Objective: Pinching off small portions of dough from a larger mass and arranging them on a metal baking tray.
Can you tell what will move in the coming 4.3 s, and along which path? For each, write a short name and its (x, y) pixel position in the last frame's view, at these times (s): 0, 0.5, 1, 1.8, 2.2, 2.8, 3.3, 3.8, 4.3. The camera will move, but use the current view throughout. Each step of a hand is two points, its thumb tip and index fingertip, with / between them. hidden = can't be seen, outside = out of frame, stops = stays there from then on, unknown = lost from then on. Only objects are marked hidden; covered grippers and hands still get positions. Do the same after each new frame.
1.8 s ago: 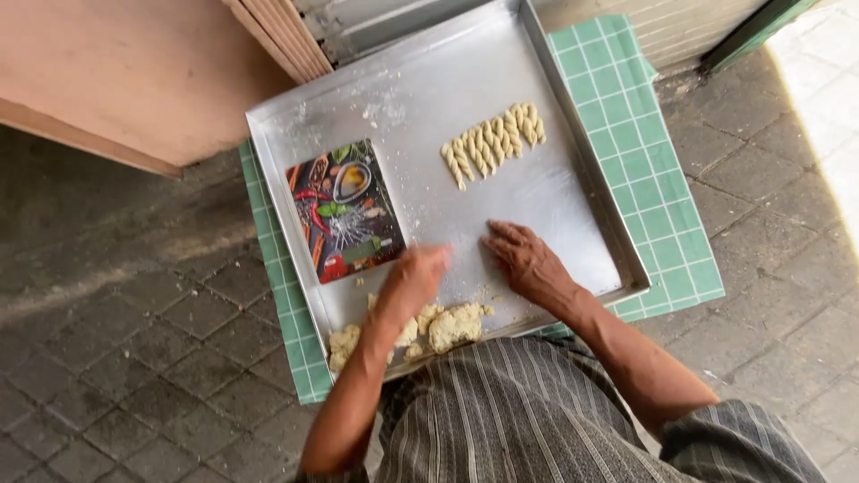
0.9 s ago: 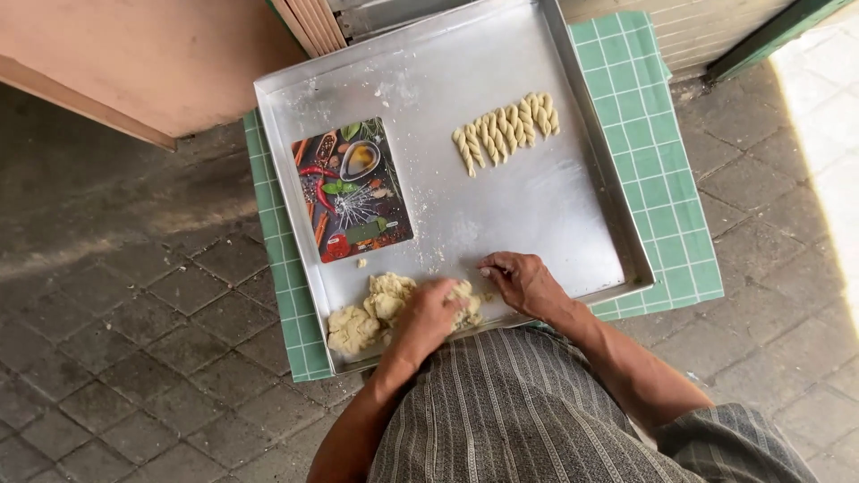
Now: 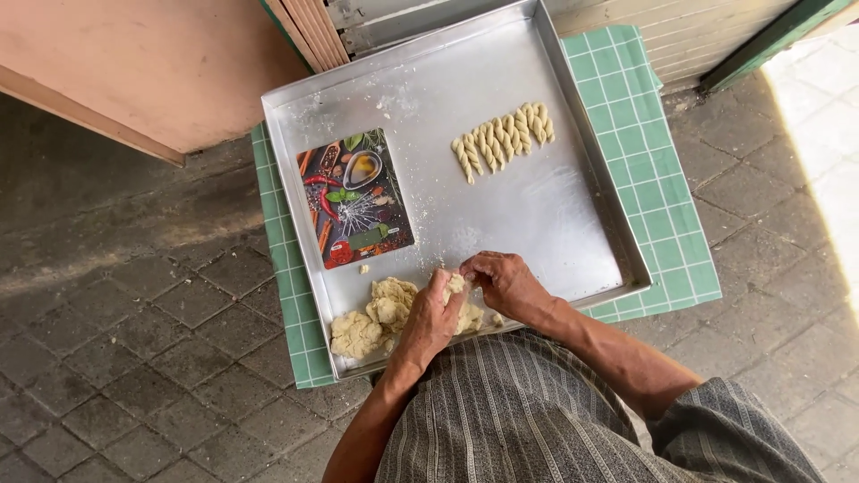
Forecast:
small pale dough portion: (455, 283) (452, 264) (413, 286) hidden hidden (433, 285) (420, 277) (353, 201) (353, 198)
left hand: (461, 292)/(457, 293) (447, 282)/(440, 261) (406, 297)/(406, 283) (356, 304)/(358, 288) (356, 304)/(379, 283) (443, 289)/(431, 270) (421, 280)/(419, 268) (353, 186)/(350, 187) (252, 243)/(271, 219)
right hand: (475, 273)/(466, 280) (462, 269)/(463, 248) (403, 255)/(404, 235) (422, 242)/(421, 235) (438, 236)/(434, 237) (437, 279)/(435, 272) (501, 242)/(496, 234) (490, 249)/(489, 248) (484, 229)/(483, 232)

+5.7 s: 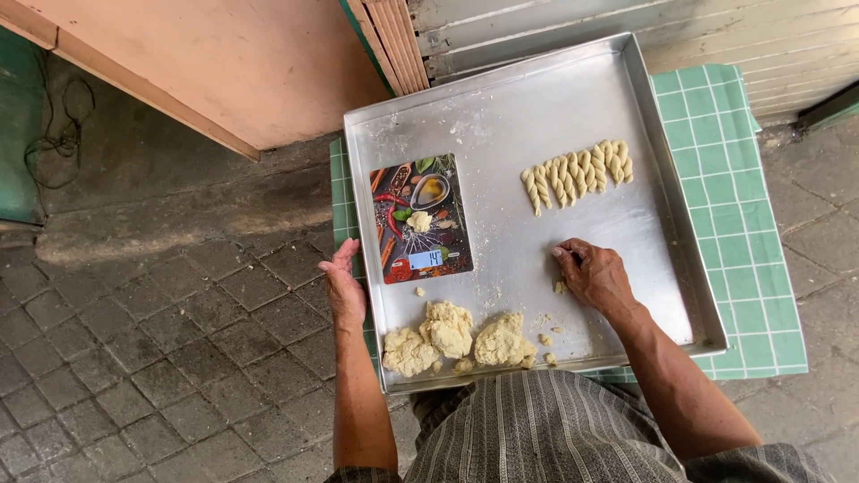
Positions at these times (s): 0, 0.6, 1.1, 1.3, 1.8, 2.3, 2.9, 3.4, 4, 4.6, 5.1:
small pale dough portion: (419, 221) (419, 221) (419, 221) (419, 221) (490, 273) (431, 249) (420, 224) (420, 224) (420, 224) (421, 221) (503, 295)
left hand: (317, 267)/(350, 238) (325, 261)/(357, 240) (356, 242)/(360, 228) (424, 231)/(407, 203) (495, 283)/(495, 269) (440, 254)/(438, 245) (322, 260)/(337, 240) (306, 263)/(333, 240) (312, 260)/(337, 241) (428, 231)/(418, 214) (515, 304)/(510, 285)
right hand: (557, 250)/(558, 255) (563, 245)/(562, 248) (562, 245)/(562, 249) (564, 249)/(562, 251) (500, 283)/(500, 274) (564, 266)/(558, 265) (567, 269)/(561, 264) (578, 256)/(573, 259) (579, 253)/(575, 257) (582, 253)/(575, 254) (516, 289)/(515, 285)

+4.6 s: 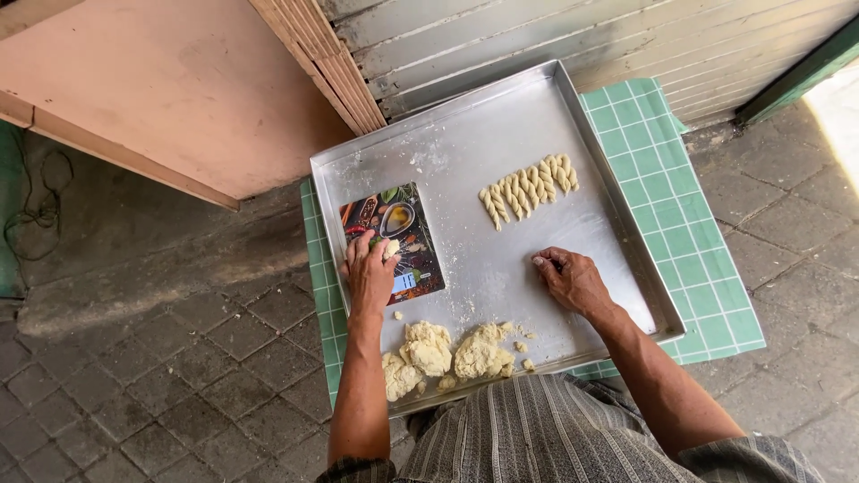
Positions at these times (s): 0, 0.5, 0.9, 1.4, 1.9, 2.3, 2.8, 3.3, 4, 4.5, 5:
small pale dough portion: (391, 248) (473, 307) (453, 298) (394, 259) (394, 259) (394, 259) (394, 259) (394, 259) (452, 281) (414, 269) (388, 248)
left hand: (398, 256)/(387, 242) (484, 314)/(478, 298) (464, 301)/(461, 285) (359, 243)/(361, 233) (292, 297)/(321, 273) (291, 298)/(322, 274) (294, 297)/(324, 275) (335, 276)/(334, 262) (454, 283)/(453, 276) (424, 278)/(422, 269) (328, 248)/(333, 234)
right hand: (540, 259)/(535, 261) (481, 300)/(481, 296) (504, 305)/(496, 305) (530, 288)/(518, 288) (535, 262)/(530, 260) (537, 255)/(533, 255) (537, 254)/(535, 256) (537, 256)/(535, 258) (466, 287)/(464, 282) (506, 289)/(498, 286) (526, 284)/(520, 279)

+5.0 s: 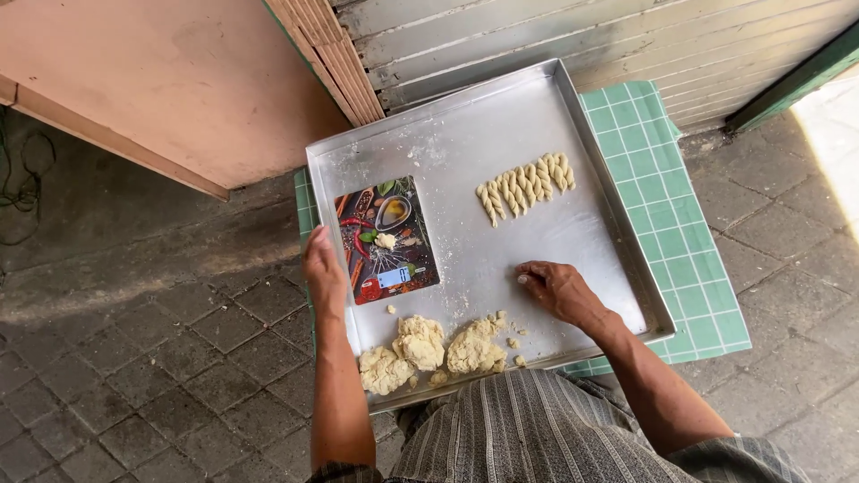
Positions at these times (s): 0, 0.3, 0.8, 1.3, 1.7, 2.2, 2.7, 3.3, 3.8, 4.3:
small pale dough portion: (385, 241) (385, 241) (385, 241) (385, 241) (408, 246) (476, 291) (477, 289) (477, 290) (475, 292) (480, 285)
left hand: (324, 239)/(329, 225) (277, 284)/(305, 257) (265, 292)/(296, 263) (359, 249)/(349, 235) (414, 251)/(417, 246) (467, 295)/(467, 284) (481, 294)/(480, 276) (470, 290)/(478, 294) (464, 287)/(474, 290) (473, 293)/(477, 292)
right hand: (522, 280)/(516, 276) (515, 276)/(510, 272) (517, 271)/(513, 270) (517, 267)/(513, 267) (498, 281)/(491, 275) (469, 302)/(468, 287) (481, 275)/(482, 279) (483, 286)/(485, 285) (473, 295)/(470, 281) (480, 282)/(484, 279)

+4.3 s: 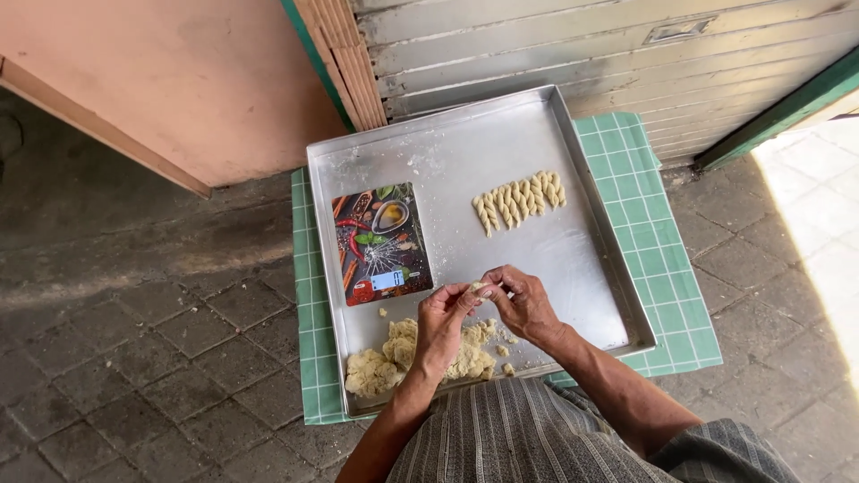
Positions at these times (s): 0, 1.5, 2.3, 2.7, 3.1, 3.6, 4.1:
left hand: (474, 294)/(477, 294) (473, 286)/(470, 272) (461, 279)/(470, 272) (469, 288)/(476, 286) (474, 284)/(471, 289) (455, 284)/(464, 293) (463, 284)/(469, 280)
right hand: (479, 286)/(483, 284) (485, 271)/(480, 276) (465, 289)/(472, 281) (478, 292)/(479, 290) (469, 291)/(477, 275) (467, 298)/(478, 288) (477, 288)/(476, 272)

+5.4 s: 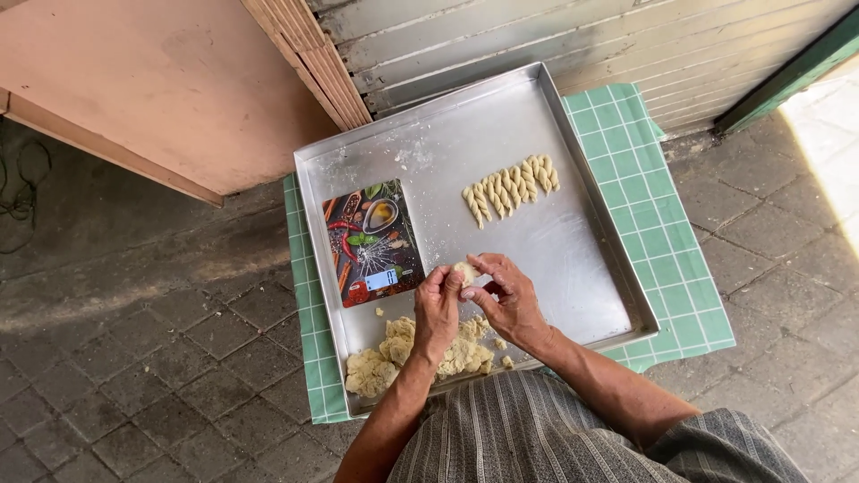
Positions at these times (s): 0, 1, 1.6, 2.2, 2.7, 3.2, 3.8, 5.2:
small pale dough portion: (464, 272) (465, 279) (462, 274) (466, 278) (475, 295) (472, 300) (469, 286) (475, 275)
left hand: (454, 271)/(469, 282) (455, 275)/(461, 271) (464, 274)/(459, 258) (456, 280)/(462, 285) (463, 290)/(476, 300) (466, 306)/(474, 304) (464, 293)/(465, 277) (458, 283)/(460, 280)
right hand: (463, 289)/(470, 256) (461, 281)/(461, 267) (460, 278)/(455, 271) (469, 278)/(472, 271) (474, 299)/(475, 306) (478, 302)/(468, 300) (470, 290)/(464, 292) (469, 277)/(470, 281)

